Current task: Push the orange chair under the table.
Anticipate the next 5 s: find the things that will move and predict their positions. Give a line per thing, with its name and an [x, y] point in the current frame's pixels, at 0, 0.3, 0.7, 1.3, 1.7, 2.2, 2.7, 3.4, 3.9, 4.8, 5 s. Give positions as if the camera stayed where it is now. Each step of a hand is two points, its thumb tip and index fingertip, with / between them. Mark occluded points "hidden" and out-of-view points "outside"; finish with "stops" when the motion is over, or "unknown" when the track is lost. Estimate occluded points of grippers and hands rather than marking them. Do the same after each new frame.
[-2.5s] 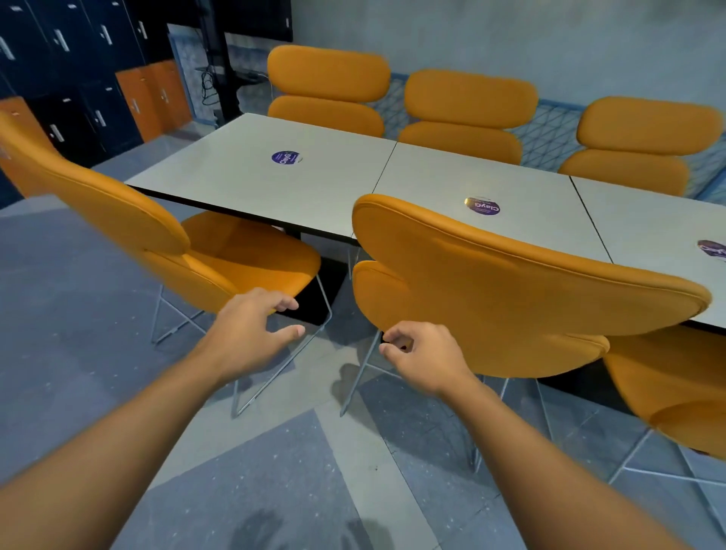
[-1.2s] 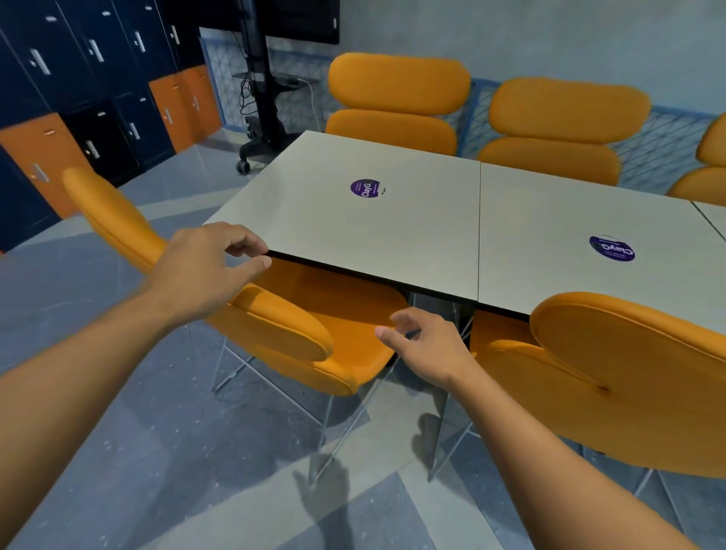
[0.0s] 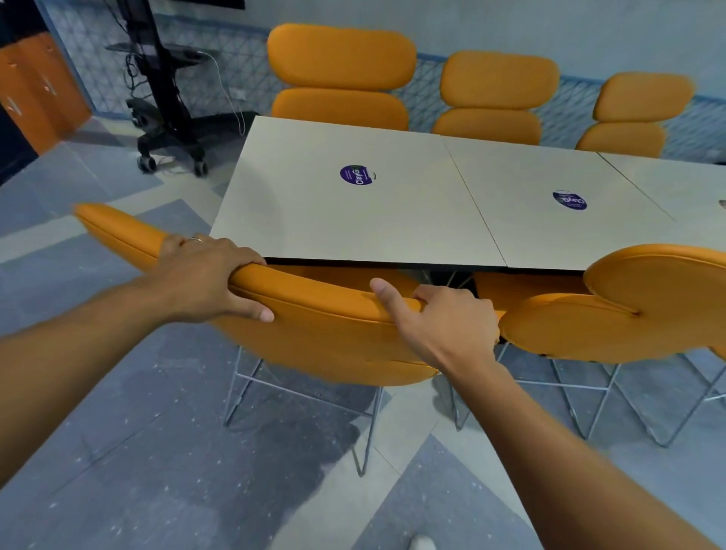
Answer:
orange padded chair: [304, 320] [305, 319] [311, 318] [343, 318] [356, 314] [363, 315] [362, 319] [366, 315] [365, 315] [371, 312] [371, 312]
left hand: [279, 312]/[270, 266] [274, 317]/[258, 268] [294, 311]/[268, 268] [381, 305]/[330, 269] [424, 295]/[369, 267] [439, 296]/[382, 273] [434, 306]/[377, 276] [444, 297]/[388, 273] [440, 297]/[382, 264] [323, 272]/[313, 248] [218, 285]/[211, 255]
right hand: [379, 281]/[408, 316] [384, 276]/[420, 316] [401, 274]/[434, 309] [476, 253]/[485, 270] [511, 238]/[511, 256] [525, 232]/[524, 253] [528, 249]/[525, 271] [534, 240]/[541, 269] [528, 242]/[529, 266] [435, 252]/[427, 257] [351, 243]/[347, 244]

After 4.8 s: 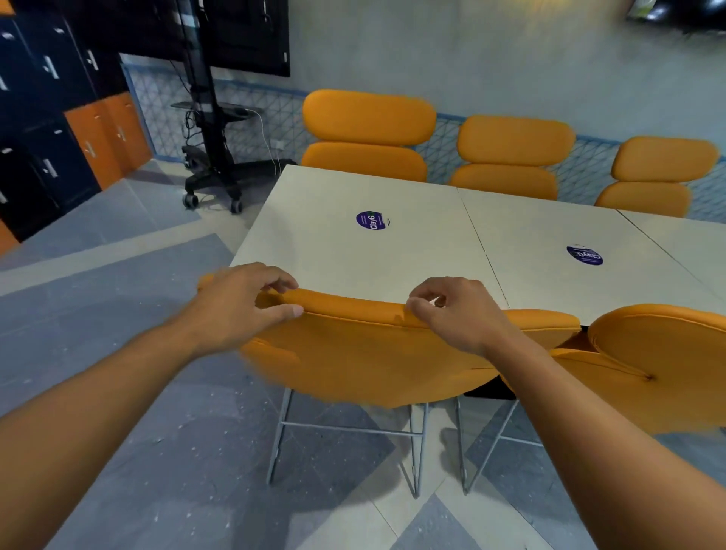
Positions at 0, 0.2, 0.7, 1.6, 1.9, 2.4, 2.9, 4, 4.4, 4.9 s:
orange padded chair: [366, 139] [366, 139] [366, 139] [366, 139] [366, 139] [366, 139] [366, 139] [366, 139] [366, 139] [352, 146]
left hand: [303, 307]/[299, 285] [209, 312]/[209, 285] [104, 290]/[111, 270] [135, 194]/[139, 187] [136, 171]/[142, 167] [153, 139]/[160, 138] [215, 126]/[220, 125] [283, 103]/[289, 104] [313, 100]/[320, 102] [343, 97]/[351, 99]
right hand: [413, 296]/[407, 301] [333, 282]/[332, 283] [232, 253]/[244, 244] [195, 195]/[207, 190] [182, 173]/[194, 169] [188, 149]/[201, 148] [245, 141]/[257, 142] [320, 103]/[332, 113] [338, 82]/[353, 97] [349, 89]/[366, 95]

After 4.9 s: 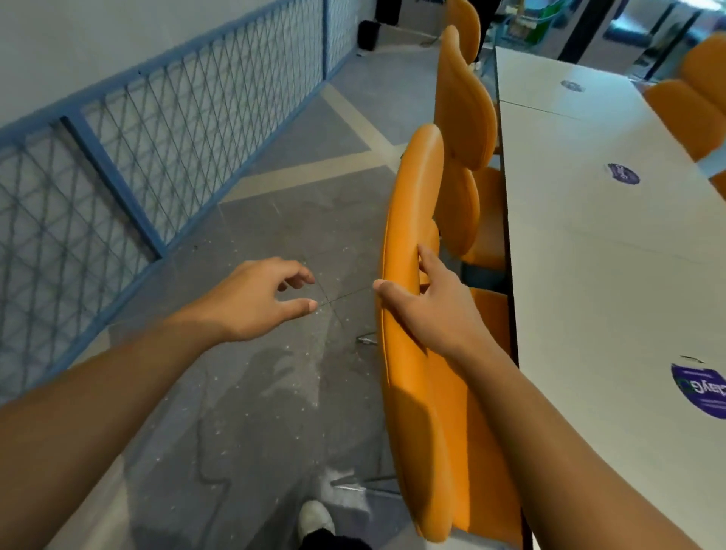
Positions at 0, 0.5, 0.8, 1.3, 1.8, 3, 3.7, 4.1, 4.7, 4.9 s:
orange padded chair: [422, 346] [418, 351] [411, 339] [411, 318] [407, 309] [407, 300] [402, 269] [399, 254] [413, 258] [418, 253]
left hand: [318, 302]/[317, 278] [300, 262]/[312, 244] [316, 236]/[351, 188] [379, 248]/[437, 214] [374, 231]/[422, 225] [367, 244]/[423, 229] [365, 207]/[414, 205] [365, 196]/[412, 194] [380, 205]/[432, 205] [392, 198]/[444, 195]
right hand: [376, 274]/[426, 235] [377, 267]/[427, 235] [371, 265]/[423, 237] [377, 269]/[428, 241] [377, 265]/[427, 247] [376, 333]/[437, 378] [360, 290]/[389, 330] [360, 276]/[392, 311] [389, 308]/[434, 337] [399, 291]/[442, 315]

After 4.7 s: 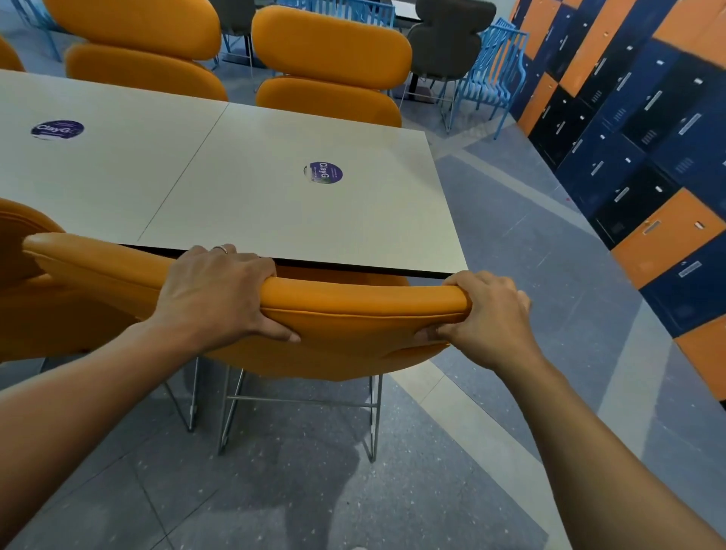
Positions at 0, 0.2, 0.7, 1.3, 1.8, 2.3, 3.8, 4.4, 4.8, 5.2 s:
orange padded chair: [304, 324] [299, 320] [297, 321] [285, 316] [289, 314] [292, 318] stops
orange padded chair: [45, 306] [45, 306] [45, 306] [45, 306] [45, 306] [45, 306] [45, 306] [45, 306] outside outside
left hand: [305, 337]/[270, 286] [278, 327]/[247, 273] [298, 337]/[251, 295] [265, 328]/[227, 278] [278, 329]/[234, 281] [275, 329]/[242, 277] outside outside outside outside
right hand: [416, 325]/[440, 284] [394, 318]/[419, 278] [410, 314]/[428, 274] [382, 315]/[406, 277] [400, 313]/[418, 274] [393, 319]/[416, 278] outside outside outside outside

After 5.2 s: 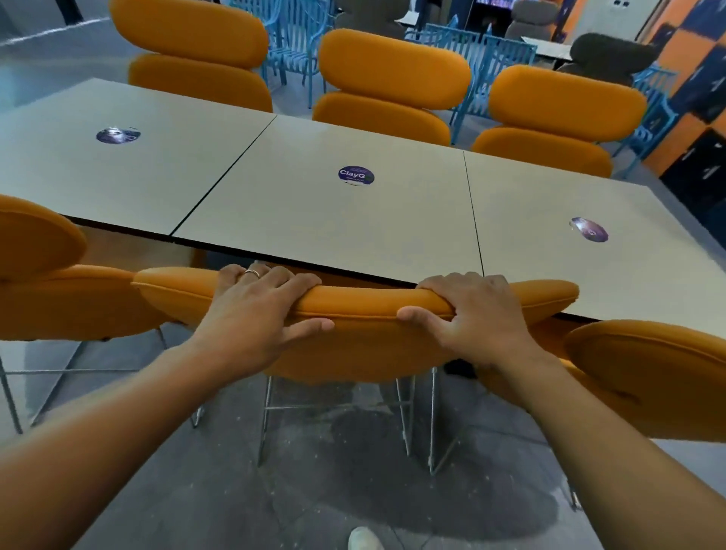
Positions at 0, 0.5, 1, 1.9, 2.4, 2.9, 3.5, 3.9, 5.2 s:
orange padded chair: [354, 327] [359, 329] [355, 331] [312, 318] [310, 323] [305, 316] [305, 318] [308, 314] [321, 312]
left hand: [333, 319]/[321, 277] [319, 284]/[299, 294] [319, 288]/[289, 285] [208, 257]/[205, 250] [213, 254]/[189, 275] [200, 238]/[191, 249] [211, 244]/[188, 265] [201, 257]/[207, 250] outside
right hand: [405, 305]/[415, 290] [403, 305]/[421, 291] [404, 307]/[437, 291] [285, 295]/[347, 291] [296, 310]/[356, 297] [269, 288]/[335, 284] [287, 299]/[348, 291] [282, 298]/[345, 290] [17, 359]/[45, 308]

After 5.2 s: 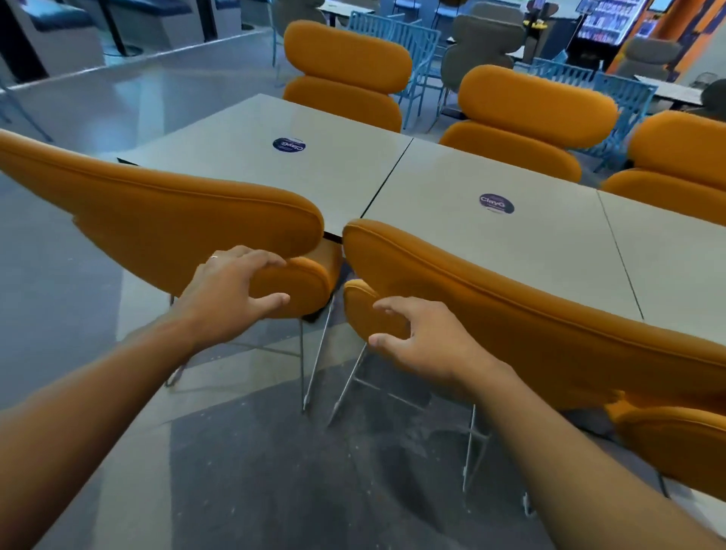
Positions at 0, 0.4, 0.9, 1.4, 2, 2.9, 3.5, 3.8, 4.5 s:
orange padded chair: [187, 232] [187, 232] [187, 232] [174, 220] [145, 217] [154, 219] [131, 196] [117, 186] [108, 185]
left hand: [291, 293]/[287, 257] [173, 274]/[168, 238] [136, 213]/[121, 158] [133, 196]/[133, 160] [110, 191]/[123, 160] [107, 200]/[105, 161] [77, 173]/[82, 141] [63, 160]/[70, 131] [61, 159]/[54, 133]
right hand: [366, 331]/[369, 293] [264, 285]/[277, 247] [207, 200]/[226, 166] [171, 194]/[197, 178] [164, 192]/[229, 191] [189, 208]/[237, 195] [140, 186]/[192, 182] [115, 177]/[166, 174] [119, 179]/[167, 172]

